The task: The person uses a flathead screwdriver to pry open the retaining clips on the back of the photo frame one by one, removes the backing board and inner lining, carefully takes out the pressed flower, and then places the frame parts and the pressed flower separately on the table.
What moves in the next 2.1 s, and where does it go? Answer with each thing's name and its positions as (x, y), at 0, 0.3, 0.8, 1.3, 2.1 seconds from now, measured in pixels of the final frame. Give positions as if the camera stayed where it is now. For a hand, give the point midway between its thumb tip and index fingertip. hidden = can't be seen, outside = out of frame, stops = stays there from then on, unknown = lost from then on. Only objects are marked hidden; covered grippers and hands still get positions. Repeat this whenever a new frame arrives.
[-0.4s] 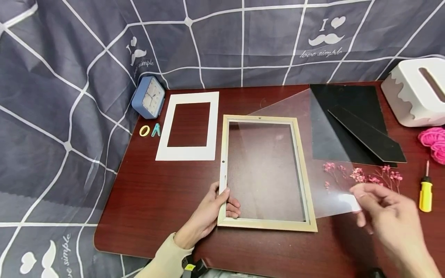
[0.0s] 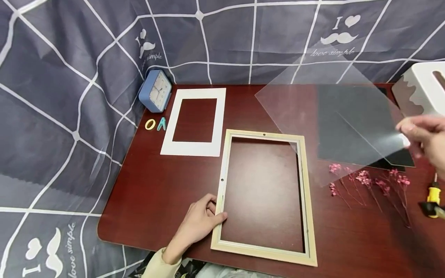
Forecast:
clear plastic sheet: (311, 117) (315, 96) (279, 108) (275, 114) (273, 113)
light wooden photo frame: (264, 194) (261, 205) stops
left hand: (228, 210) (220, 222) (218, 225) (219, 222) (220, 218)

